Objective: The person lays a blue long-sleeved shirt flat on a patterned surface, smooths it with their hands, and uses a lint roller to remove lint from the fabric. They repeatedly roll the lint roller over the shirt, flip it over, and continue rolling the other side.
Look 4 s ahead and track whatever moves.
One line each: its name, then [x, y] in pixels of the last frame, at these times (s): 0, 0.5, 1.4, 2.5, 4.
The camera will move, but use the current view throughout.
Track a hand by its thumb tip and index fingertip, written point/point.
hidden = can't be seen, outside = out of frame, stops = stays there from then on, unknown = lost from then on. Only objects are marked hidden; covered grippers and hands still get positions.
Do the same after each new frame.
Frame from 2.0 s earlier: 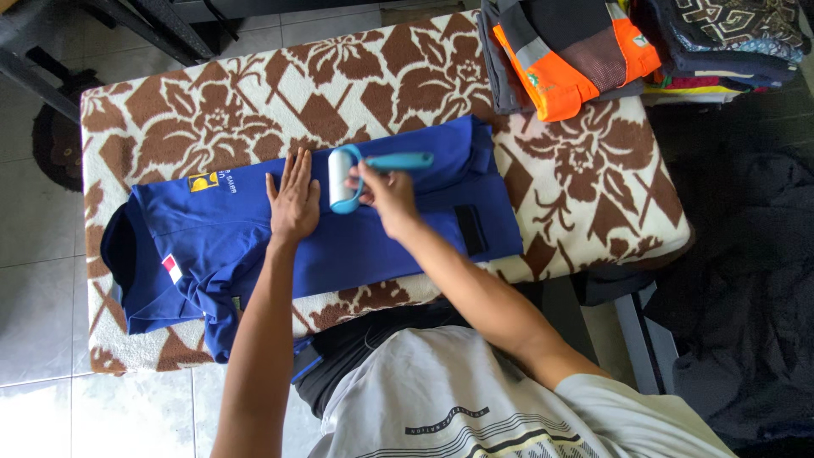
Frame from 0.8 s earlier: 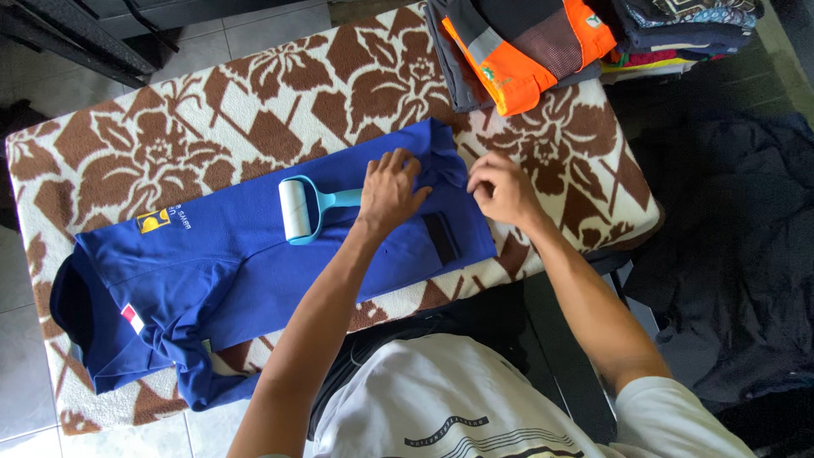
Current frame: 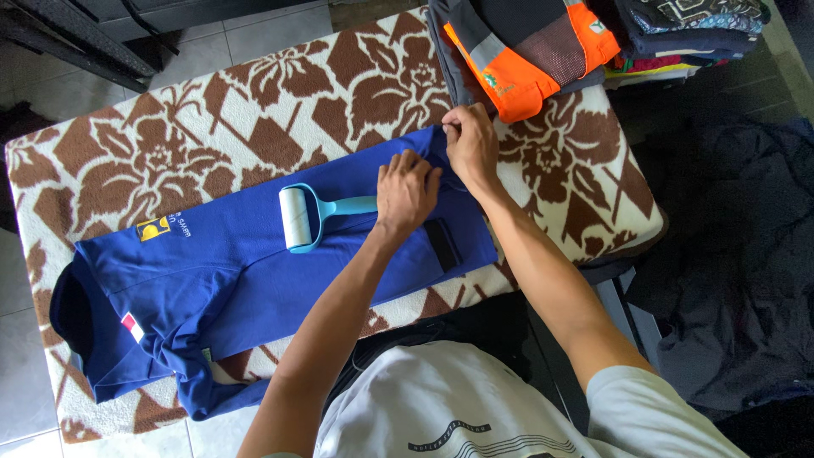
blue long-sleeved shirt: [281, 261] [285, 259] [287, 258] [286, 254] [265, 272]
left hand: [440, 173]/[429, 171] [415, 158]/[404, 138] [414, 156]/[416, 148] [435, 176]/[430, 161] [414, 204]/[393, 160]
right hand: [448, 127]/[451, 122] [425, 154]/[427, 149] [432, 157]/[441, 171] [443, 125]/[453, 139] [408, 179]/[412, 138]

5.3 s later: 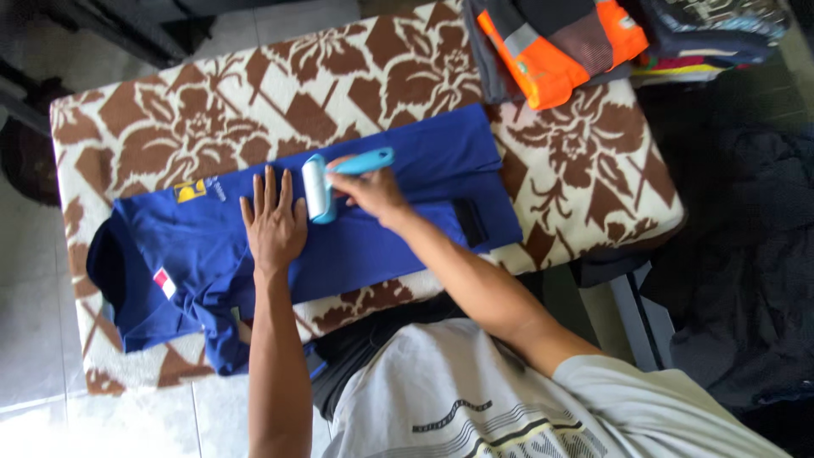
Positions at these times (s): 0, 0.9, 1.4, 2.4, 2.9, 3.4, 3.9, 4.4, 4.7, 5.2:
blue lint roller: [336, 177] [367, 142] [488, 110] [513, 103] [325, 177] [514, 125] [302, 151] [502, 111] [413, 116] [396, 161]
left hand: [301, 202]/[283, 172] [341, 203]/[276, 172] [362, 204]/[283, 166] [364, 207]/[297, 159] [287, 201]/[255, 174] [285, 205]/[252, 177] [257, 209]/[227, 180] stops
right hand: [332, 177]/[331, 167] [360, 144]/[364, 130] [475, 112]/[485, 102] [495, 104]/[506, 92] [312, 183]/[319, 172] [491, 132]/[508, 109] [277, 160]/[288, 146] [477, 115]/[487, 103] [392, 126]/[410, 110] [375, 169]/[385, 161]

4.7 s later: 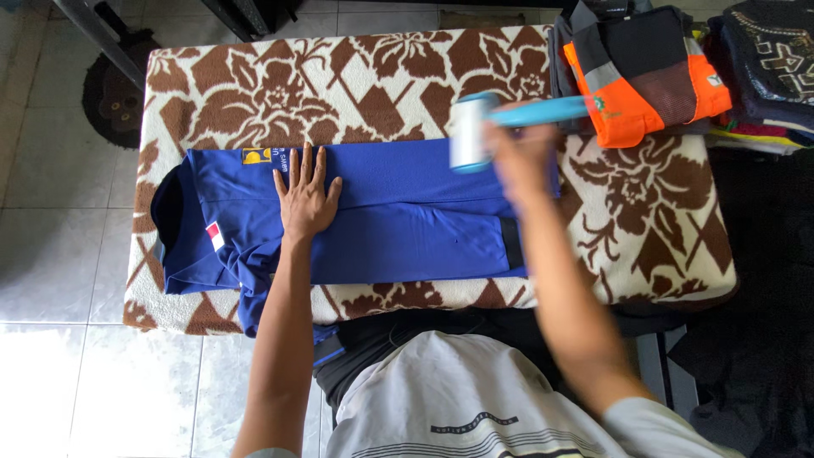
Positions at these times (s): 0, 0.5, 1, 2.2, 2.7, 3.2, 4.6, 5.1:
blue lint roller: [499, 123] [470, 164] [549, 137] [421, 146] [507, 164] [505, 145] [418, 164] [531, 135]
left hand: [338, 179]/[318, 147] [335, 178]/[319, 146] [340, 179]/[316, 145] [333, 178]/[318, 147] [330, 178]/[317, 146] [332, 177]/[316, 145] [329, 178]/[312, 147] [248, 190]/[197, 153]
right hand: [489, 127]/[509, 115] [459, 165]/[469, 159] [536, 137]/[557, 128] [409, 147]/[417, 136] [495, 165]/[507, 159] [495, 147]/[506, 139] [405, 162]/[415, 160] [521, 135]/[539, 128]

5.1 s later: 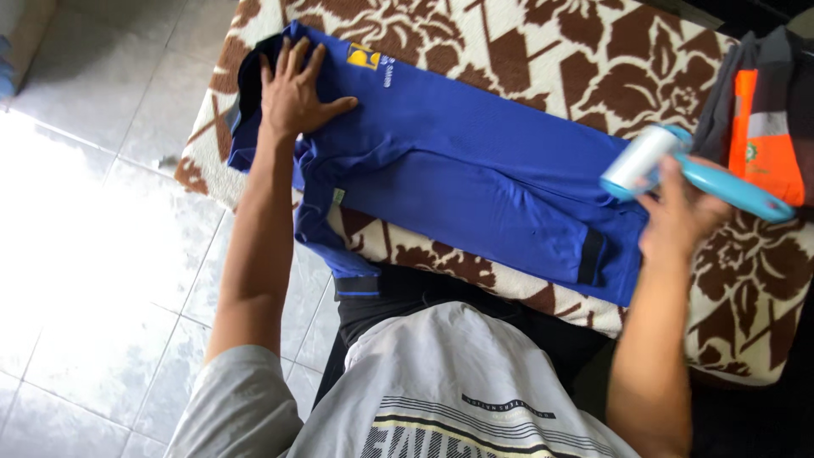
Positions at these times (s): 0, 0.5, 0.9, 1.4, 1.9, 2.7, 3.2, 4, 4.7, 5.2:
blue lint roller: [678, 168] [382, 58] [359, 34] [335, 21] [601, 134] [693, 179] [687, 146] outside [646, 156] [784, 195]
left hand: [355, 107]/[320, 47] [322, 88]/[298, 44] [313, 102]/[299, 40] [314, 112]/[306, 45] [313, 117]/[301, 55] [461, 129]/[461, 87] [466, 132]/[459, 87] [539, 176]/[541, 135] [547, 208]/[557, 200] [505, 179]/[514, 154]
right hand: [668, 164]/[690, 164] [383, 59]/[397, 50] [358, 47]/[373, 40] [324, 35]/[338, 29] [590, 134]/[607, 129] [661, 175]/[679, 172] [640, 132]/[644, 131] [800, 215]/[813, 217] [603, 147]/[612, 138] [741, 184]/[756, 183]

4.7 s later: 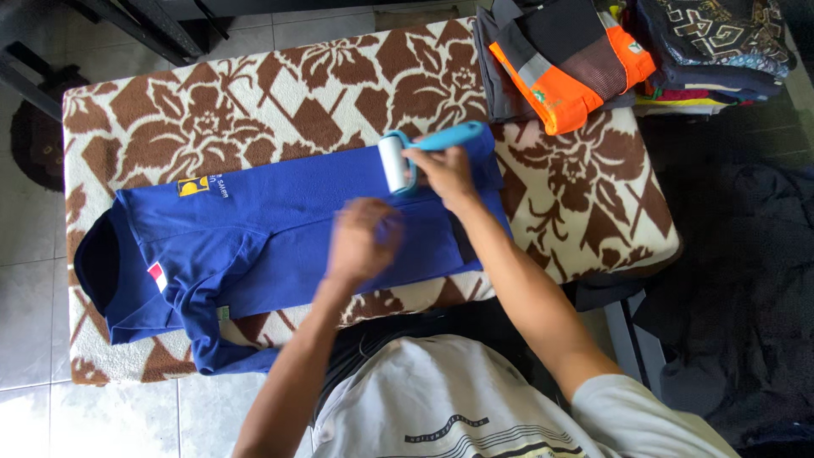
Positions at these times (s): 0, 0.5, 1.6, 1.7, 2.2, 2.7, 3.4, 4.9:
blue lint roller: [420, 153] [530, 129] [586, 194] [577, 196] [557, 206] stops
blue long-sleeved shirt: [294, 235] [294, 235] [294, 235] [308, 233] [302, 221] [301, 225] [311, 221] [310, 225]
left hand: [391, 226]/[394, 216] [349, 220]/[345, 195] [240, 292]/[223, 282] [216, 320]/[177, 318] [220, 329]/[204, 332] [213, 294]/[198, 257] [196, 240]/[190, 222] [219, 167]/[203, 170]
right hand: [408, 152]/[414, 140] [517, 127]/[527, 120] [593, 172]/[605, 170] [581, 172]/[593, 175] [409, 156]/[415, 147] [269, 253]/[274, 236] [375, 238]/[361, 214] [444, 135]/[453, 131]

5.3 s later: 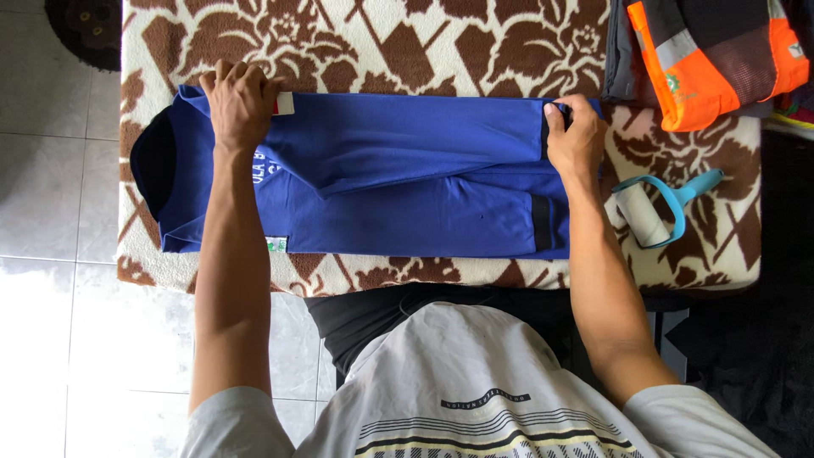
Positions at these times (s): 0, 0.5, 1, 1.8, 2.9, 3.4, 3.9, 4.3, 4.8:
blue long-sleeved shirt: [370, 173] [382, 184] [386, 188] [369, 185] [377, 182] [377, 174] stops
left hand: [285, 76]/[264, 92] [287, 78]/[272, 79] [254, 84]/[233, 99] [304, 108]/[281, 97] [365, 212]/[362, 202] [402, 195]/[367, 137] [351, 157]/[278, 125] [357, 168]/[277, 127] [316, 167]/[235, 100]
right hand: [547, 105]/[558, 103] [553, 116]/[568, 114] [565, 125]/[579, 127] [543, 109]/[556, 109] [548, 122]/[567, 101] [442, 160]/[456, 111] [328, 118]/[324, 98] [319, 100]/[322, 90] [302, 165]/[295, 121]

